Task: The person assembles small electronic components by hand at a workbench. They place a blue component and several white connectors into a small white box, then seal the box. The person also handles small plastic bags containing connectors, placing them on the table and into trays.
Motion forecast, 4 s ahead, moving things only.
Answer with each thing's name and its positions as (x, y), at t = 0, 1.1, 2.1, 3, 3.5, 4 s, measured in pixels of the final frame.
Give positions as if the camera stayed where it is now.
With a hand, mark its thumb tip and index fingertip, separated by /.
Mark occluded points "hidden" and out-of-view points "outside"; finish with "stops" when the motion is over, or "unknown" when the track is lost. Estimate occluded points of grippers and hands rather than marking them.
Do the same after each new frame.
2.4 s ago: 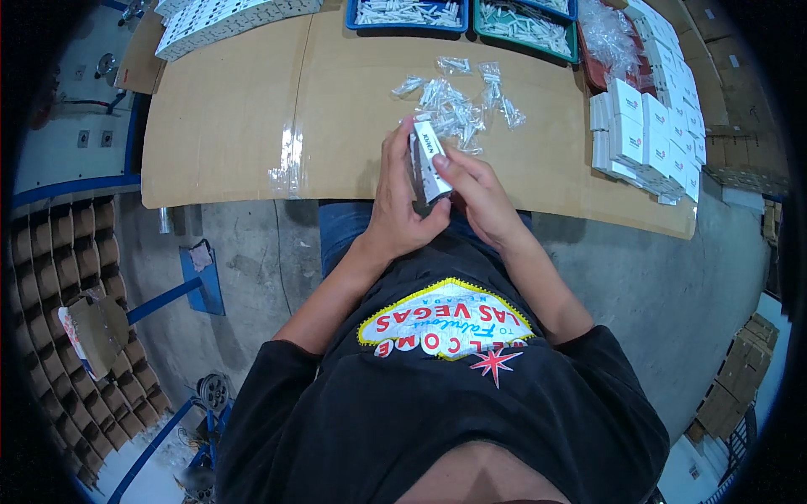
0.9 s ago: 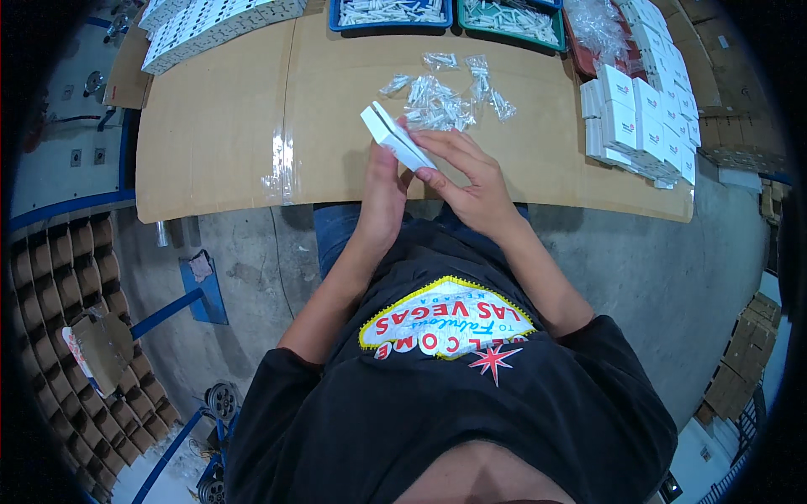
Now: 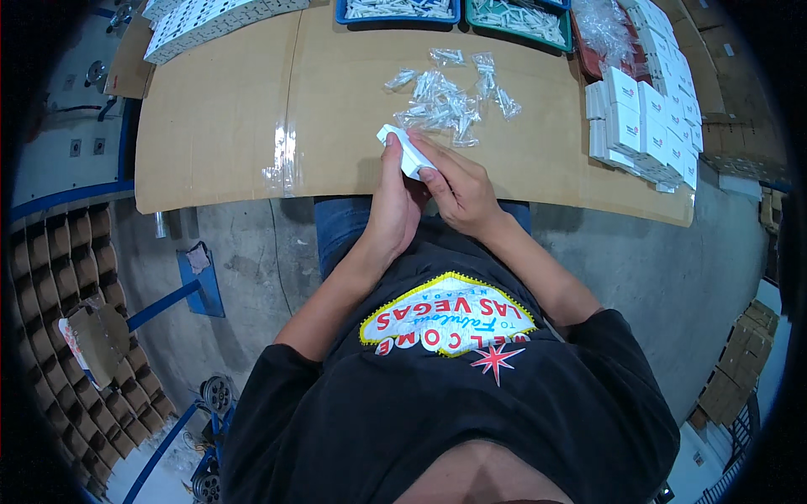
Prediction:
white box half with patterned interior: (402, 154) (400, 146) (408, 150) (443, 154) (417, 157) (397, 144)
plain white box lid: (412, 149) (414, 137) (418, 144) (458, 151) (430, 154) (413, 148)
left hand: (385, 137)/(424, 135) (405, 142)/(399, 114) (398, 141)/(427, 135) (440, 187)/(416, 113) (425, 151)/(421, 127) (393, 140)/(395, 106)
right hand: (422, 175)/(416, 140) (435, 176)/(430, 122) (429, 167)/(422, 139) (462, 138)/(448, 114) (426, 201)/(430, 117) (407, 189)/(413, 123)

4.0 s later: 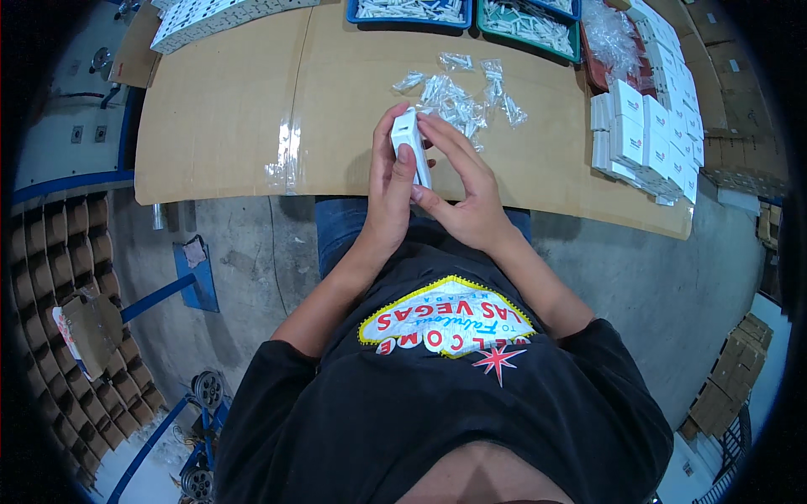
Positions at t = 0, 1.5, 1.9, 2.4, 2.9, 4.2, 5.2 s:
white box half with patterned interior: (405, 146) (405, 146) (405, 149) (404, 144) (409, 159) (426, 115) (421, 112)
plain white box lid: (420, 151) (417, 147) (420, 146) (419, 142) (424, 154) (476, 123) (482, 125)
left hand: (402, 143)/(404, 108) (409, 160)/(402, 118) (407, 160)/(402, 122) (411, 160)/(397, 116) (437, 203)/(406, 125) (420, 109)/(402, 91) (401, 123)/(385, 104)
right hand: (413, 192)/(422, 127) (425, 176)/(423, 133) (430, 173)/(425, 133) (430, 170)/(425, 131) (425, 162)/(419, 127) (479, 118)/(499, 104) (624, 39)/(623, 39)

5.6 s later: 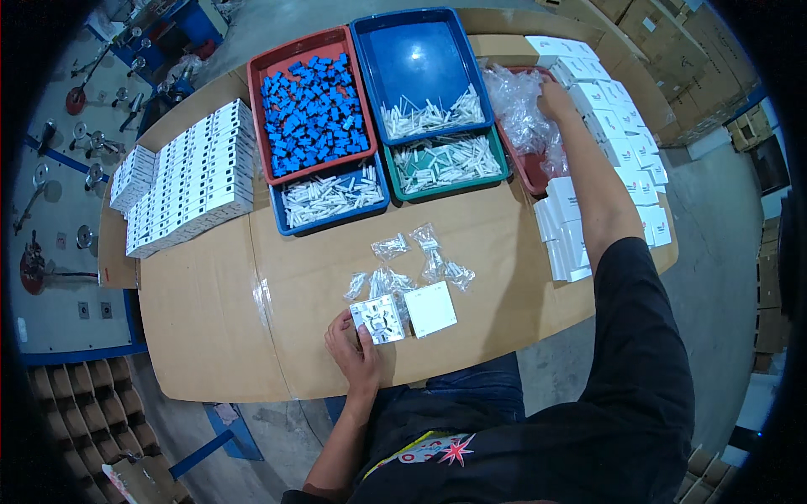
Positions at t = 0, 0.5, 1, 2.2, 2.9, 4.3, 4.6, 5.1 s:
small clear plastic bag: hidden (553, 69) (421, 321) (400, 345) (383, 353) (386, 357) (396, 353) (387, 353)
left hand: (362, 328)/(348, 315) (349, 325)/(340, 313) (398, 326)/(403, 315) (398, 354)/(391, 350) (379, 349)/(388, 336) (382, 365)/(367, 344) (402, 363)/(387, 344) (401, 355)/(388, 338)
right hand: (542, 93)/(540, 88) (548, 91)/(547, 81) (444, 323)/(442, 289) (408, 345)/(410, 338) (406, 359)/(406, 355) (412, 343)/(401, 343) (408, 348)/(407, 342) (438, 234)/(434, 230)

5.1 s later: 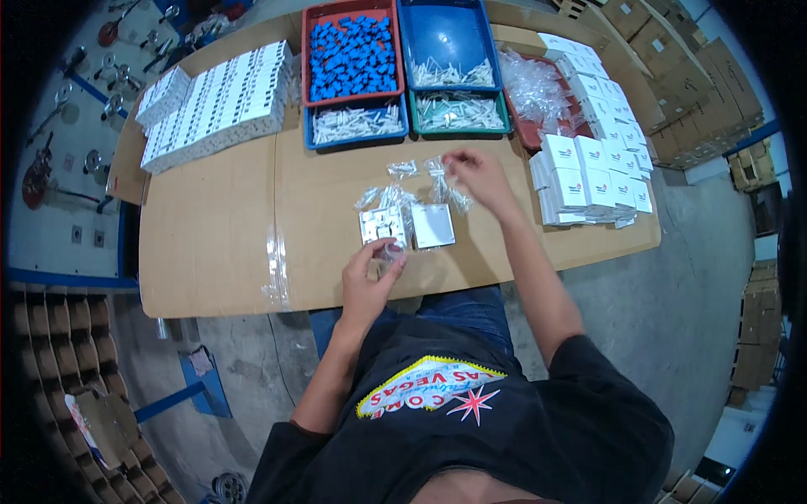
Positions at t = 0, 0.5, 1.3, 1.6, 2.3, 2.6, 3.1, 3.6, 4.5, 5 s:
small white connector: hidden hidden (479, 60) (452, 124) (393, 227) (391, 234) hidden hidden hidden hidden
small white connector: hidden hidden hidden hidden hidden hidden hidden hidden (447, 114) (417, 164)
left hand: (403, 261)/(393, 244) (412, 270)/(405, 251) (408, 263)/(402, 246) (373, 237)/(402, 234) (376, 240)/(406, 239) (371, 240)/(403, 238) (368, 245)/(397, 244) (368, 243)/(396, 240) (371, 245)/(396, 243) (363, 241)/(394, 236)
right hand: (449, 162)/(444, 161) (476, 81)/(467, 79) (477, 69)/(473, 60) (444, 126)/(443, 118) (403, 229)/(391, 220) (397, 229)/(390, 226) (380, 246)/(376, 247) (377, 249)/(371, 240) (449, 115)/(447, 111) (425, 164)/(424, 159)

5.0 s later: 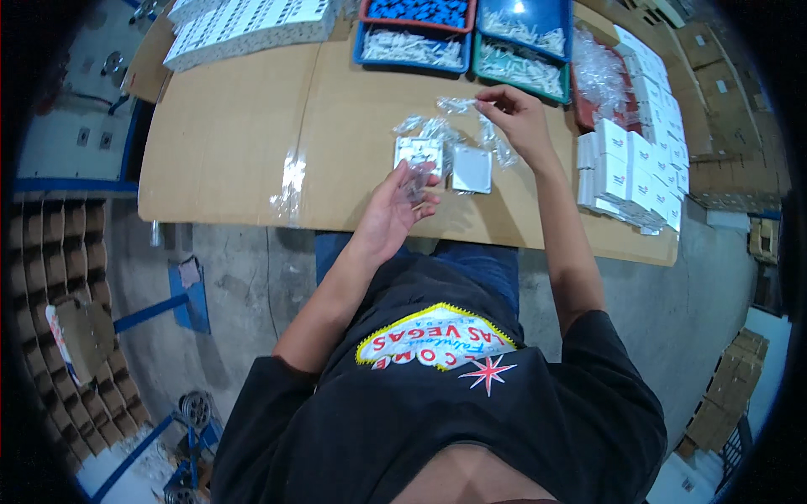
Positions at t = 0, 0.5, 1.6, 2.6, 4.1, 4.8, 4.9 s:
small white connector: (470, 102) (425, 170) hidden hidden hidden hidden hidden
left hand: (397, 165)/(430, 168) (404, 166)/(430, 168) (388, 168)/(417, 171) (385, 167)/(412, 166) (397, 173)/(421, 171) (395, 176)/(419, 177) (393, 175)/(417, 176)
right hand: (479, 105)/(478, 100) (436, 172)/(431, 164) (417, 129)/(408, 136) (439, 46)/(439, 45) (401, 177)/(404, 187) (527, 37)/(522, 34) (525, 37)/(520, 34)

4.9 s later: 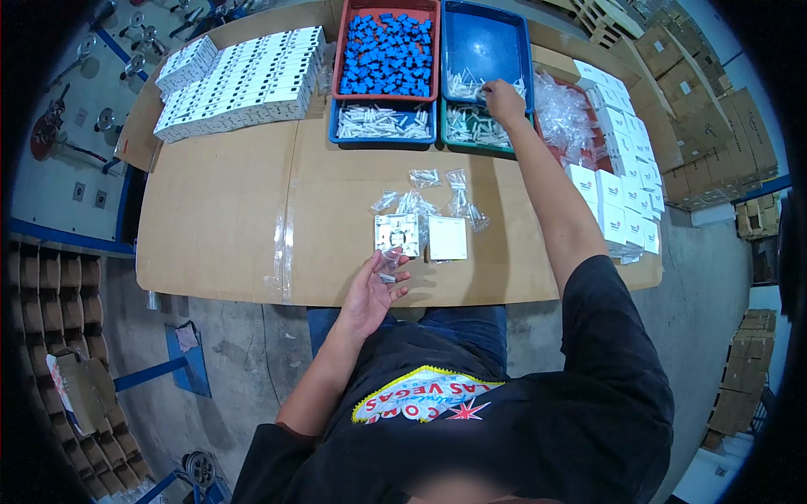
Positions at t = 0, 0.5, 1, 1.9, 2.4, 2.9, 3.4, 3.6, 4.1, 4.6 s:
small white connector: hidden hidden (487, 93) (391, 245) hidden hidden hidden hidden hidden hidden
small white connector: hidden hidden hidden hidden hidden hidden (492, 125) (504, 129) (407, 235) (378, 258)
right hand: (490, 92)/(484, 89) (494, 88)/(496, 87) (493, 93)/(488, 90) (401, 247)/(398, 241) (387, 252)/(384, 248) (457, 160)/(458, 156) (495, 128)/(492, 124) (496, 126)/(496, 121) (420, 237)/(412, 231) (390, 259)/(385, 250)

